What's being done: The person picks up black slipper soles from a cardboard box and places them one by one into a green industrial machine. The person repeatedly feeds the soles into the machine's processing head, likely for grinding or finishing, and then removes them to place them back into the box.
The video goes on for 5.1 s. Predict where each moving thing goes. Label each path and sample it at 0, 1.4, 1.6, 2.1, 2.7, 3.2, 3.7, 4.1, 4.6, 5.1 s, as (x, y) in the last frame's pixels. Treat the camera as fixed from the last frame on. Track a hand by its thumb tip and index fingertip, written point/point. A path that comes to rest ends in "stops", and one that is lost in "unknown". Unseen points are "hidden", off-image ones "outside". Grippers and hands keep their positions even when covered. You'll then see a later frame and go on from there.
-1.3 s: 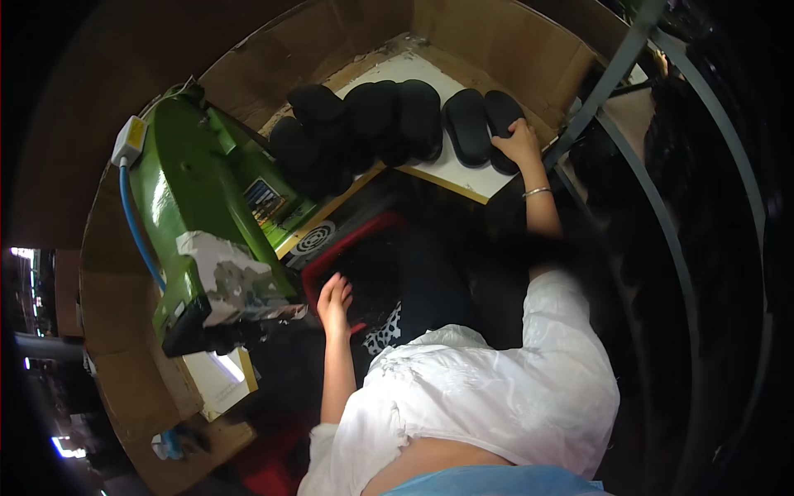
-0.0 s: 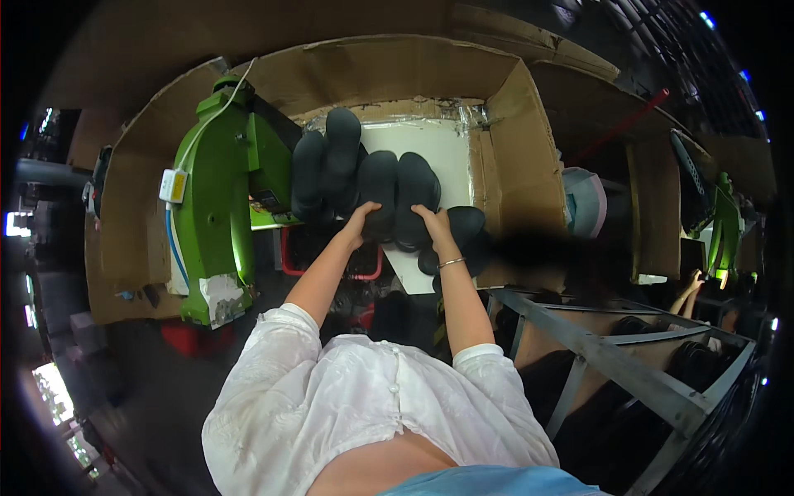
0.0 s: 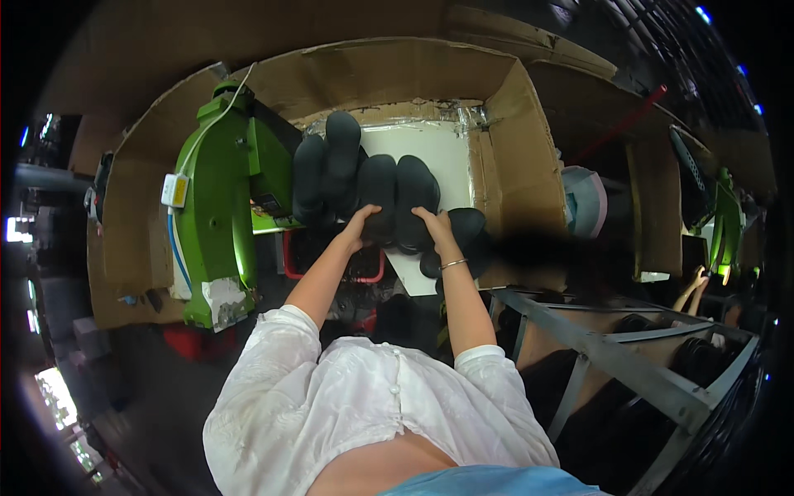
stack of black slipper soles: (397, 202) (433, 488) outside (465, 491) hidden hidden hidden hidden hidden hidden
small bunch of black slipper soles: (458, 236) (458, 236) (458, 236) (458, 236) (458, 236) (461, 241) (378, 159) (353, 157) (358, 173) (377, 172)
stack of black slipper soles: (328, 170) (328, 170) (328, 170) (328, 170) (328, 170) (328, 170) (333, 167) (328, 171) (330, 177) (354, 183)
left hand: (377, 208)/(385, 214) (431, 484)/(443, 465) outside/(472, 482) (472, 495)/(481, 481) (387, 326)/(380, 323) (445, 247)/(423, 238) (306, 178)/(294, 177) (321, 184)/(301, 196) (332, 180)/(314, 199) (350, 189)/(331, 205)
right hand: (417, 209)/(435, 213) outside/(424, 490) outside outside (452, 386)/(464, 373) (470, 263)/(484, 265) (386, 162)/(389, 166) (348, 136)/(372, 116) (352, 153)/(358, 140) (378, 170)/(373, 177)

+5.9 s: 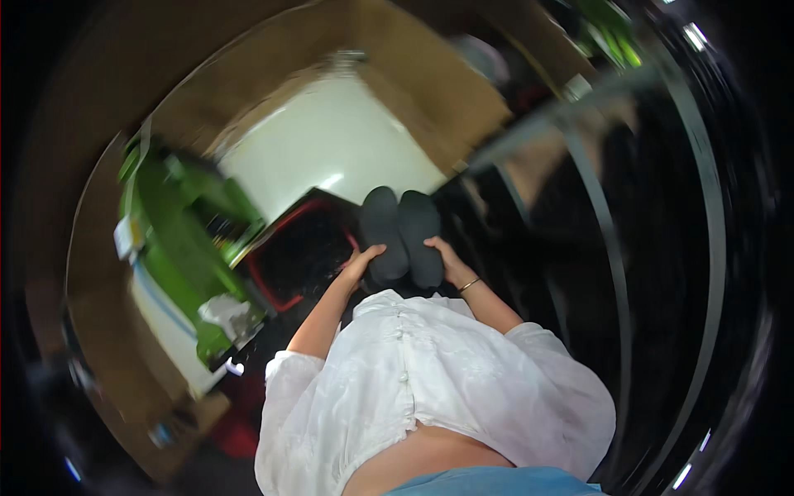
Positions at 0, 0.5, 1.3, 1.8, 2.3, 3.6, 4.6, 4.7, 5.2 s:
stack of black slipper soles: (390, 238) (516, 356) (588, 402) hidden hidden hidden hidden hidden hidden
stack of untrimmed black soles: hidden hidden hidden (559, 381) (556, 374) (159, 322) stops
stack of untrimmed black soles: hidden hidden hidden hidden hidden hidden (545, 332) (547, 333) (507, 353)
left hand: (381, 246)/(379, 244) (506, 368)/(516, 334) (600, 402)/(599, 388) (561, 366)/(546, 351) (561, 357)/(550, 354) (209, 383)/(215, 367) (558, 316)/(537, 296) (561, 316)/(539, 297) (489, 374)/(475, 356)
right hand: (427, 240)/(417, 245) (523, 388)/(516, 376) (608, 415)/(603, 404) (566, 386)/(561, 380) (565, 373)/(558, 368) (249, 409)/(244, 391) (571, 334)/(559, 329) (570, 337)/(558, 331) (517, 368)/(511, 367)

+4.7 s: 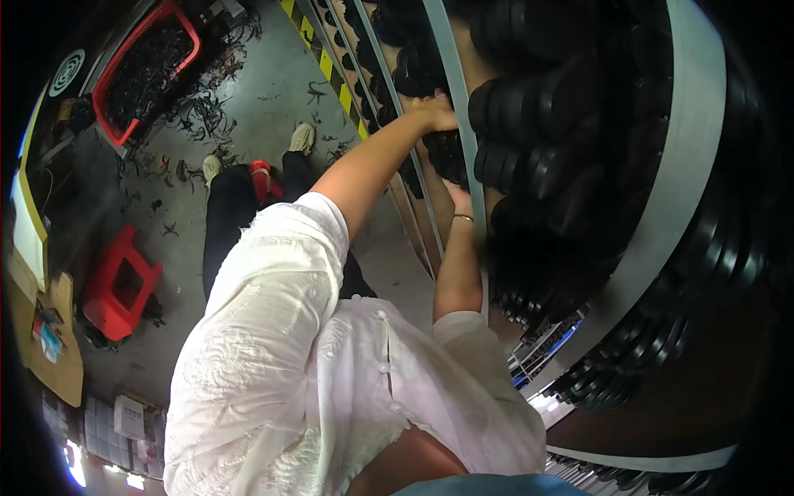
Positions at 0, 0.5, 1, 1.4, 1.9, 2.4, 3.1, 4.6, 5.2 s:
stack of untrimmed black soles: (445, 153) (351, 160) (90, 228) hidden hidden hidden hidden hidden hidden
left hand: (468, 126)/(437, 93) (308, 194)/(304, 164) (93, 271)/(98, 248) unknown
right hand: (483, 170)/(467, 158) (368, 191)/(360, 189) (95, 231)/(99, 232) unknown

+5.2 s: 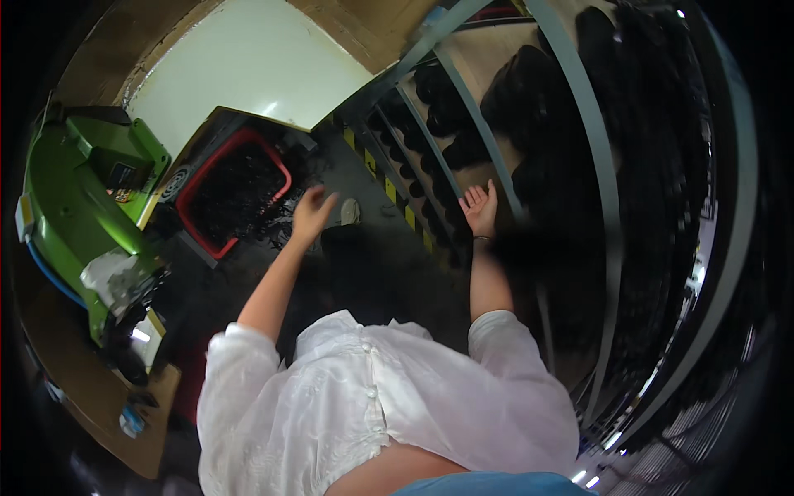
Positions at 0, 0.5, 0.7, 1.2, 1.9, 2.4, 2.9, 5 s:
stack of untrimmed black soles: (465, 150) (460, 155) (466, 158) (430, 182) (105, 283) (114, 307) stops
black slipper sole: hidden hidden hidden hidden hidden (145, 374) (144, 346) (147, 329)
left hand: (336, 198)/(322, 188) (468, 124)/(440, 118) (475, 130)/(454, 120) (411, 205)/(390, 172) (105, 389)/(102, 368) (160, 351)/(137, 348) (157, 333)/(138, 317) (176, 301)/(166, 332)
right hand: (489, 183)/(475, 184) (491, 160)/(479, 156) (497, 165)/(484, 160) (442, 216)/(428, 212) (115, 343)/(115, 318) (339, 276)/(343, 271) (364, 289)/(367, 279) (195, 339)/(196, 327)

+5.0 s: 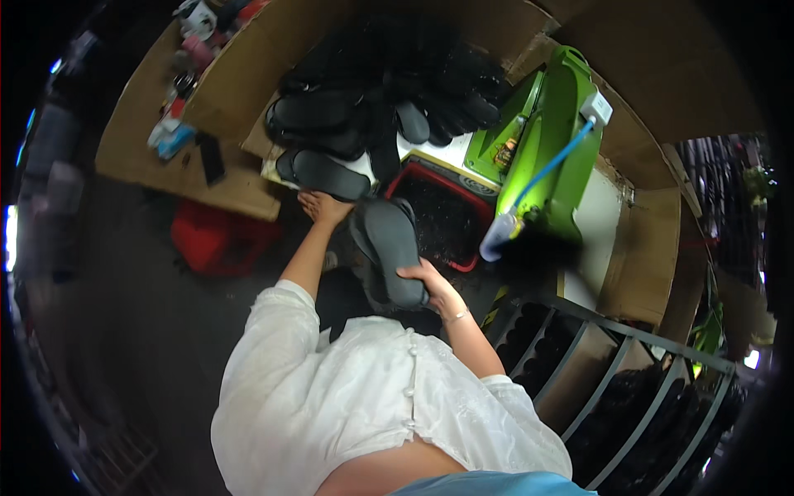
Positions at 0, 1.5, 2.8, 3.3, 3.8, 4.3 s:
stack of untrimmed black soles: (388, 252) hidden (312, 145) stops
black slipper sole: (330, 175) hidden (318, 204) stops
red stool with leopard-print cushion: hidden (339, 368) (420, 299) stops
white work lamp with blue gooseneck: (498, 237) (498, 237) (498, 237) (498, 237) (531, 285) (525, 292)
left hand: (353, 200)/(307, 189) (311, 191)/(285, 188) (341, 229)/(292, 204) (416, 262)/(384, 239) (533, 312)/(528, 306) (457, 295)/(455, 277)
right hand: (400, 269)/(394, 259) (332, 367)/(337, 365) (435, 283)/(435, 288) (433, 301)/(436, 293) (426, 302)/(430, 295) (400, 279)/(401, 276)

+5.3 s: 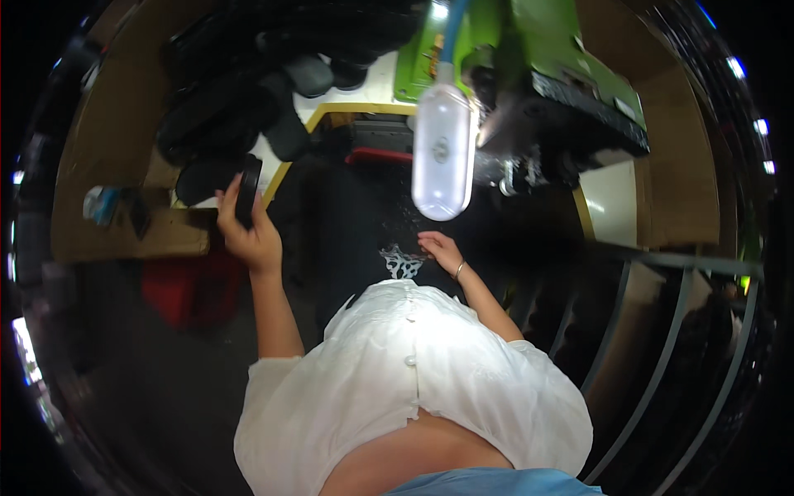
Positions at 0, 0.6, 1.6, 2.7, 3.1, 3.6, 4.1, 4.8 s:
black slipper sole: (248, 191) (457, 233) (449, 212) (441, 210) (457, 204) hidden hidden hidden
black slipper sole: (208, 179) (208, 179) (208, 179) (208, 179) (208, 179) (209, 180) (426, 240) (488, 229)
left hand: (260, 197)/(242, 188) (478, 217)/(475, 213) (378, 227)/(375, 213) (371, 212)/(362, 200) (435, 273)/(431, 256) (270, 187)/(239, 168) (423, 240)/(416, 222) (444, 219)/(442, 214)
right hand: (422, 241)/(419, 233) (411, 277)/(412, 254) (450, 214)/(457, 195) (465, 217)/(474, 185) (434, 220)/(437, 194) (569, 176)/(583, 163) (418, 269)/(415, 239) (512, 265)/(513, 238)

